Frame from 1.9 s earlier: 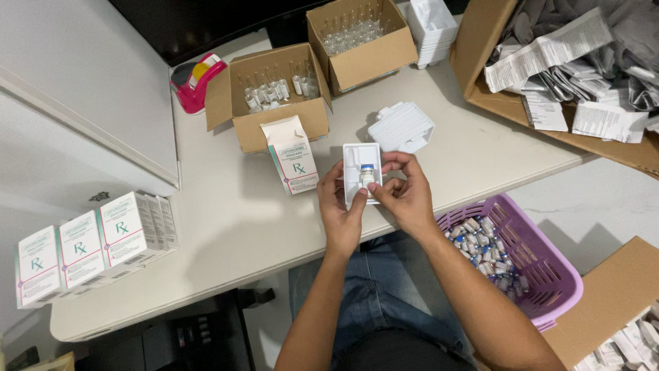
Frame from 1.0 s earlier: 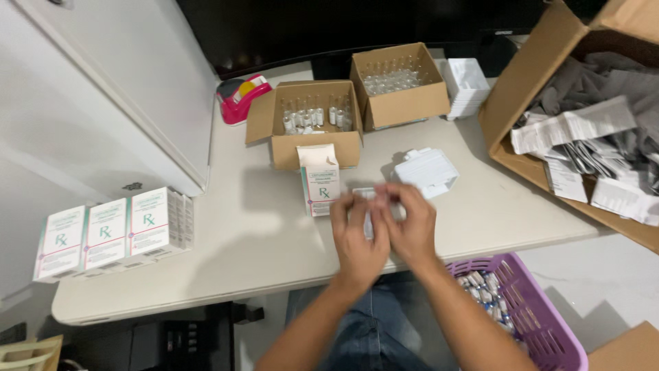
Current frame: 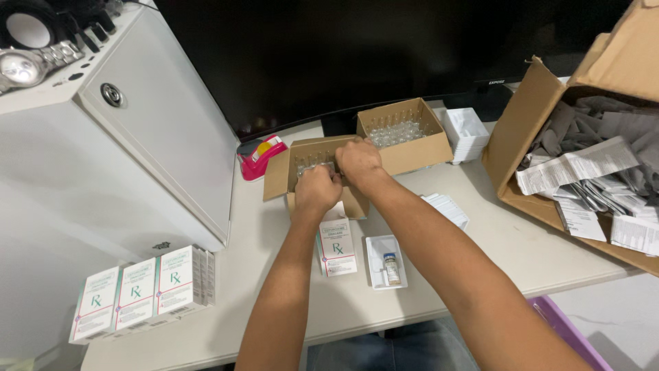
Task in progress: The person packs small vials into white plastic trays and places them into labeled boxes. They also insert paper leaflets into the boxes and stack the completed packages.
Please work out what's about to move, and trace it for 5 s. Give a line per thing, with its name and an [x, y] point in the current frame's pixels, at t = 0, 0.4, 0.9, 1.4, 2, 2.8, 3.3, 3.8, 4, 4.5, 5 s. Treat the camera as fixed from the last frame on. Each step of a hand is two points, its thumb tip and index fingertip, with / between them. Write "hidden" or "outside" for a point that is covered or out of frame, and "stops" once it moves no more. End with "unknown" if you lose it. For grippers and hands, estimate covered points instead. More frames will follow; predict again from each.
clear glass ampoule with white label: hidden [334, 166] [380, 237] [392, 251] [386, 257] [386, 250] [387, 249] [387, 250] [388, 252] [392, 260] [387, 258]
left hand: [335, 176]/[332, 177] [342, 174]/[335, 155] [382, 248]/[374, 236] [387, 273]/[379, 255] [388, 273]/[379, 246] [393, 279]/[379, 243] [389, 275]/[378, 246] [385, 273]/[378, 245] [388, 275]/[378, 247] [384, 271]/[382, 253] [375, 266]/[373, 256]
right hand: [348, 164]/[349, 158] [358, 151]/[345, 129] [385, 245]/[378, 227] [398, 257]/[397, 237] [391, 266]/[390, 248] [391, 265]/[393, 236] [397, 261]/[394, 235] [389, 269]/[393, 236] [390, 269]/[395, 236] [396, 265]/[392, 248] [394, 268]/[396, 251]

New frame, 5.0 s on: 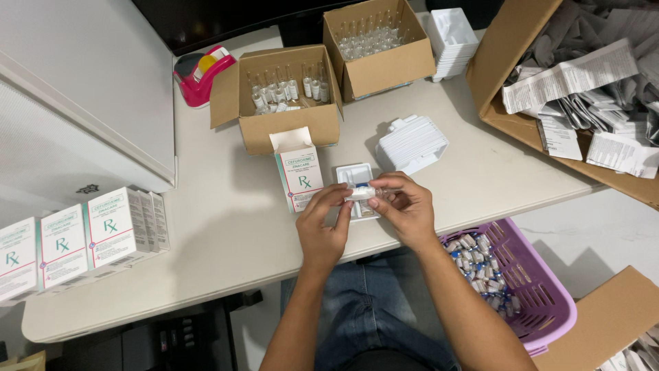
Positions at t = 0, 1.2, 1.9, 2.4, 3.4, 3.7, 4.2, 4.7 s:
left hand: [350, 203]/[348, 192] [348, 200]/[340, 185] [351, 201]/[343, 185] [353, 202]/[346, 187] [351, 201]/[345, 189] [358, 206]/[351, 198] [364, 209]/[362, 203] [377, 220]/[367, 202]
right hand: [371, 203]/[373, 184] [383, 189]/[382, 178] [384, 189]/[382, 182] [384, 189]/[383, 184] [387, 188]/[384, 180] [386, 188]/[387, 173] [377, 204]/[374, 184] [373, 203]/[379, 184]

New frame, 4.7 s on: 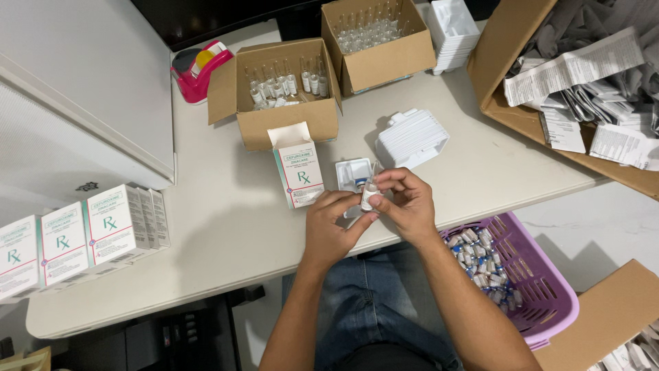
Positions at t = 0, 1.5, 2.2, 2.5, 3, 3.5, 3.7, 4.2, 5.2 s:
clear glass ampoule with white label: [369, 195] [355, 183] [349, 182] [350, 182] [348, 181] [347, 180] [346, 183] [352, 182] [353, 186]
left hand: [376, 216]/[365, 197] [353, 201]/[345, 177] [347, 196]/[341, 189] [346, 196]/[343, 196] [346, 198]/[343, 199] [350, 202]/[347, 196] [349, 201]/[346, 196] [353, 201]/[348, 193] [334, 183]/[274, 170]
right hand: [372, 199]/[377, 178] [362, 203]/[360, 168] [354, 210]/[354, 193] [355, 211]/[352, 195] [357, 211]/[352, 195] [357, 209]/[355, 198] [359, 214]/[355, 204] [366, 202]/[362, 184] [364, 204]/[361, 189]

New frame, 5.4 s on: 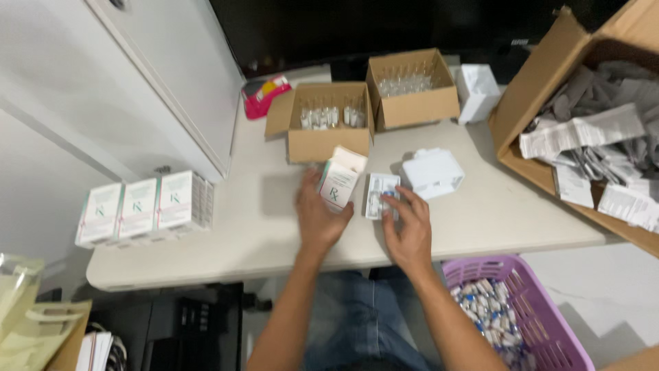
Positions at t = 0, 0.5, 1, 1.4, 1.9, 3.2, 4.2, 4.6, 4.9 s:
white plastic tray: [382, 197] [389, 192] [381, 195] [381, 195] [381, 195] [381, 195] [383, 202] [390, 218] [388, 220]
white Rx medicine carton: [339, 182] [335, 190] [321, 199] stops
folded paper leaflet: [574, 187] [574, 187] [574, 187] [585, 189] [559, 188] [403, 223] [440, 205] [400, 213] [389, 217]
left hand: [351, 204]/[318, 171] [350, 209]/[319, 170] [467, 222]/[472, 198] [469, 230]/[475, 212] [465, 231]/[467, 211] [377, 233]/[387, 230] [383, 224]/[364, 177] [382, 238]/[373, 196] [383, 239]/[372, 203]
right hand: [387, 211]/[385, 197] [396, 207]/[396, 193] [528, 202]/[536, 189] [575, 211]/[581, 193] [589, 199]/[591, 194] [414, 227]/[412, 210] [448, 206]/[450, 192] [411, 215]/[420, 188] [397, 218]/[405, 196]

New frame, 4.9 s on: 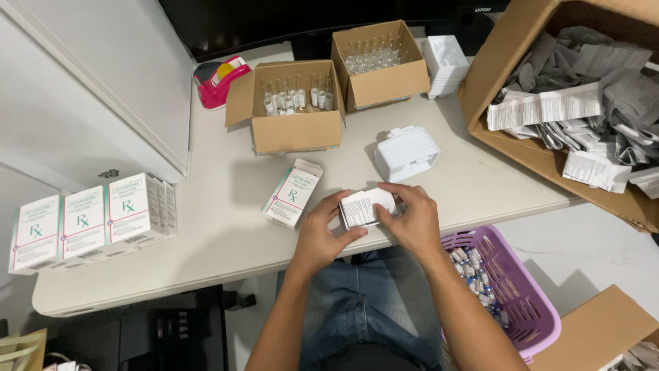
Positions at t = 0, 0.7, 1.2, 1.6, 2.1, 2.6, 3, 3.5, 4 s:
white Rx medicine carton: [292, 195] [292, 195] [292, 195] [292, 195] [292, 195] [292, 195] [298, 190] [298, 206] [295, 209]
left hand: [364, 231]/[349, 195] [351, 221]/[351, 207] [350, 219]/[346, 198] [351, 220]/[344, 204] [353, 221]/[345, 206] [354, 221]/[347, 205] [316, 206]/[281, 172] [334, 208]/[313, 180] [324, 222]/[322, 196]
right hand: [377, 208]/[382, 184] [364, 227]/[360, 194] [364, 219]/[356, 193] [364, 219]/[356, 195] [364, 221]/[354, 195] [364, 214]/[355, 194] stops

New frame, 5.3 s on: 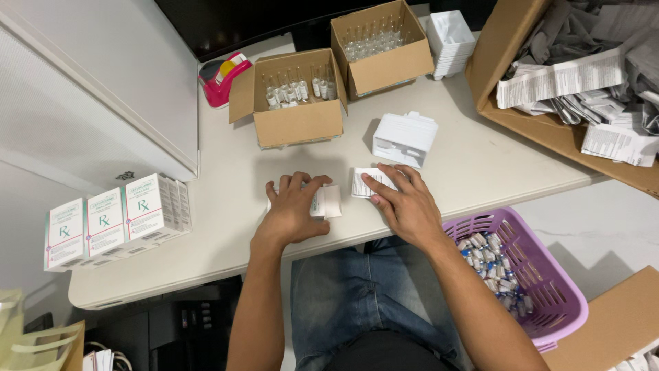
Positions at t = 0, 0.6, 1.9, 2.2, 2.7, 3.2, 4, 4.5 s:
white plastic tray: [376, 183] [376, 184] [379, 183] [378, 182] [372, 201] [365, 202] hidden hidden
white Rx medicine carton: [302, 201] [302, 203] [316, 208] [324, 208] [321, 207] [334, 209] [364, 202] [370, 200]
folded paper leaflet: [374, 181] [374, 182] [377, 181] [376, 180] [369, 199] [364, 200] hidden hidden
left hand: [323, 230]/[326, 184] [320, 229]/[320, 184] [335, 232]/[328, 186] [345, 230]/[336, 187] [345, 232]/[337, 187] [350, 233]/[343, 191] [370, 229]/[359, 185] [378, 225]/[365, 182]
right hand: [372, 197]/[363, 179] [371, 197]/[364, 179] [376, 195]/[369, 177] [380, 192]/[367, 173] [374, 215]/[361, 196] [363, 218]/[353, 202] [392, 203]/[382, 177] [393, 199]/[389, 170]

